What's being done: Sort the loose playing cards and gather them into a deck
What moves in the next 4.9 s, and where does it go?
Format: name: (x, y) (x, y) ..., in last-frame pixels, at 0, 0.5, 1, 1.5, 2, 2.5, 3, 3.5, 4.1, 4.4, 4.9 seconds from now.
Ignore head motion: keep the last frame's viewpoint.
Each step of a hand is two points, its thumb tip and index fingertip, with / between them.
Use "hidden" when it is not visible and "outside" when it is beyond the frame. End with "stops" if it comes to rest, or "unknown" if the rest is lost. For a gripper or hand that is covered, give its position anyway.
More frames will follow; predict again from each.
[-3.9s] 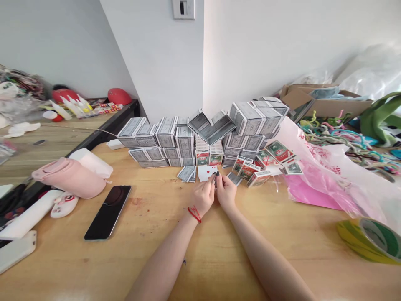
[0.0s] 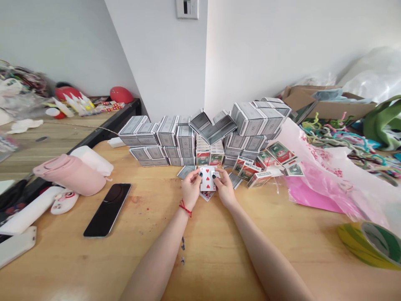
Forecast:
red heart playing cards with gray backs: (207, 179) (207, 179) (208, 179) (208, 179) (208, 182) (208, 183) (210, 184) (208, 186) stops
left hand: (201, 176)/(200, 170) (201, 177)/(201, 170) (202, 177)/(201, 169) (202, 177)/(201, 169) (202, 178)/(203, 172) (202, 179)/(205, 175) (202, 179)/(206, 176) (202, 180)/(207, 178) (205, 178)/(206, 178) (205, 178)/(206, 179) (204, 179)/(205, 182)
right hand: (214, 178)/(215, 170) (214, 178)/(215, 170) (214, 178)/(215, 170) (214, 178)/(215, 171) (214, 178)/(216, 175) (214, 179)/(213, 176) (214, 180)/(215, 178) (214, 177)/(214, 179) (210, 180)/(212, 182) (209, 181)/(212, 183) (206, 183)/(207, 185)

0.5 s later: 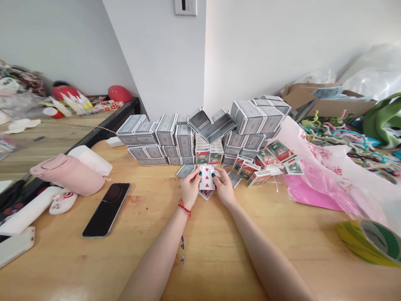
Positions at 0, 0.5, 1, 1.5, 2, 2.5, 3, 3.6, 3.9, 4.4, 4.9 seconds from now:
red heart playing cards with gray backs: (207, 178) (207, 178) (207, 178) (207, 181) (208, 182) (209, 183) (207, 185) stops
left hand: (200, 176)/(200, 169) (201, 176)/(200, 168) (201, 176)/(201, 168) (201, 177)/(203, 171) (201, 178)/(204, 174) (201, 178)/(205, 175) (201, 179)/(206, 177) (204, 177)/(205, 177) (204, 177)/(206, 178) (203, 178)/(205, 181) (205, 177)/(205, 182)
right hand: (213, 177)/(214, 169) (213, 177)/(214, 169) (214, 177)/(214, 170) (213, 177)/(215, 174) (213, 178)/(213, 174) (213, 179)/(214, 177) (213, 176)/(213, 177) (209, 179)/(212, 181) (208, 180)/(211, 182) stops

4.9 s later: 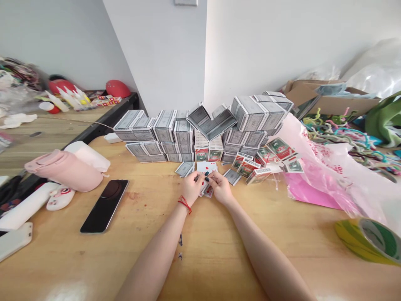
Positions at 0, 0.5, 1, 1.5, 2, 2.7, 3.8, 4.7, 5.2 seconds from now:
red heart playing cards with gray backs: (205, 184) (208, 174) (204, 178) (205, 176) (205, 177) (203, 181) (202, 182) (202, 181) (203, 172)
left hand: (204, 175)/(204, 180) (205, 176)/(202, 178) (200, 172)/(202, 172) (199, 173)/(202, 170) (199, 174)/(201, 171) (198, 174)/(198, 176) (204, 176)/(205, 174) (200, 171)/(204, 174) (194, 169)/(201, 173)
right hand: (207, 179)/(208, 181) (216, 171)/(216, 167) (209, 177)/(210, 178) (211, 174)/(214, 176) (211, 177)/(211, 172) (209, 180)/(209, 177) (205, 179)/(201, 180) (203, 182)/(197, 179) (209, 175)/(208, 170)

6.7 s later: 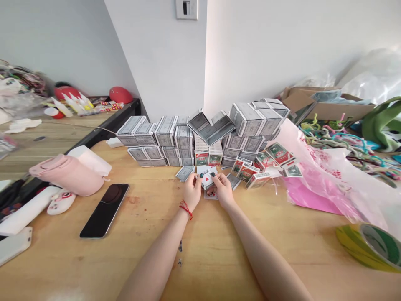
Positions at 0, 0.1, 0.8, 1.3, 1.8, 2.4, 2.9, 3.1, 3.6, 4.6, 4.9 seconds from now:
red heart playing cards with gray backs: (207, 180) (206, 180) (206, 182) (208, 177) (206, 178) (208, 180) (208, 181) (210, 180) (217, 177) (211, 179) (210, 180)
left hand: (202, 178)/(201, 181) (200, 177)/(200, 181) (203, 177)/(203, 189) (206, 180)/(202, 173) (199, 178)/(201, 171) (203, 179)/(207, 173) (197, 176)/(198, 171) (191, 175)/(188, 167) (195, 176)/(195, 169) (207, 191)/(207, 192) (207, 192)/(207, 194)
right hand: (213, 176)/(213, 179) (212, 176)/(211, 182) (211, 178)/(210, 189) (211, 178)/(210, 175) (211, 176)/(209, 177) (212, 177)/(208, 177) (213, 175)/(206, 176) (216, 174)/(205, 176) (226, 170)/(213, 172) (217, 174)/(217, 176) (215, 175)/(215, 174)

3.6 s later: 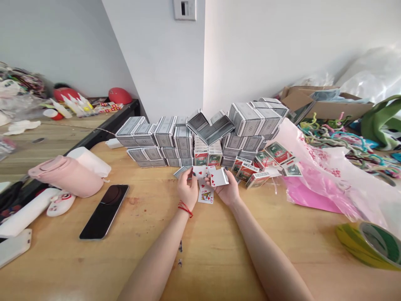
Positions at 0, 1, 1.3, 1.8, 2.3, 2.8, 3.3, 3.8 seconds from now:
red heart playing cards with gray backs: (217, 177) (211, 179) (210, 180) (210, 182) (210, 181) (215, 178) (213, 180) (212, 182)
left hand: (195, 177)/(194, 170) (207, 191)/(206, 192) (207, 192)/(206, 194) (206, 192)/(206, 194) (207, 192)/(206, 194) (207, 190)/(206, 191) (206, 179)/(206, 183) (206, 184)/(204, 185)
right hand: (226, 170)/(213, 172) (217, 174)/(217, 176) (214, 175)/(215, 174) (210, 177)/(211, 176) (209, 179)/(211, 174) (210, 179)/(219, 172) (206, 186)/(217, 167) (206, 189)/(209, 173)

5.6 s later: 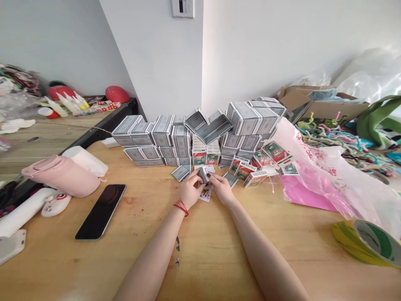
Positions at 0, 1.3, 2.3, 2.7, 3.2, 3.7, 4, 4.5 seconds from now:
red heart playing cards with gray backs: (204, 176) (207, 177) (206, 175) (206, 176) (202, 179) (202, 185) stops
left hand: (204, 185)/(205, 185) (202, 185)/(206, 186) (202, 183)/(205, 183) (205, 183)/(206, 178) (197, 175)/(198, 175) (198, 174)/(199, 173) (203, 179)/(203, 180) (202, 179)/(201, 187)
right hand: (210, 177)/(205, 174) (213, 176)/(210, 186) (207, 181)/(206, 186) (211, 179)/(207, 181) (209, 180)/(205, 174) (207, 180)/(205, 180) (209, 178)/(210, 181) (206, 177)/(205, 185)

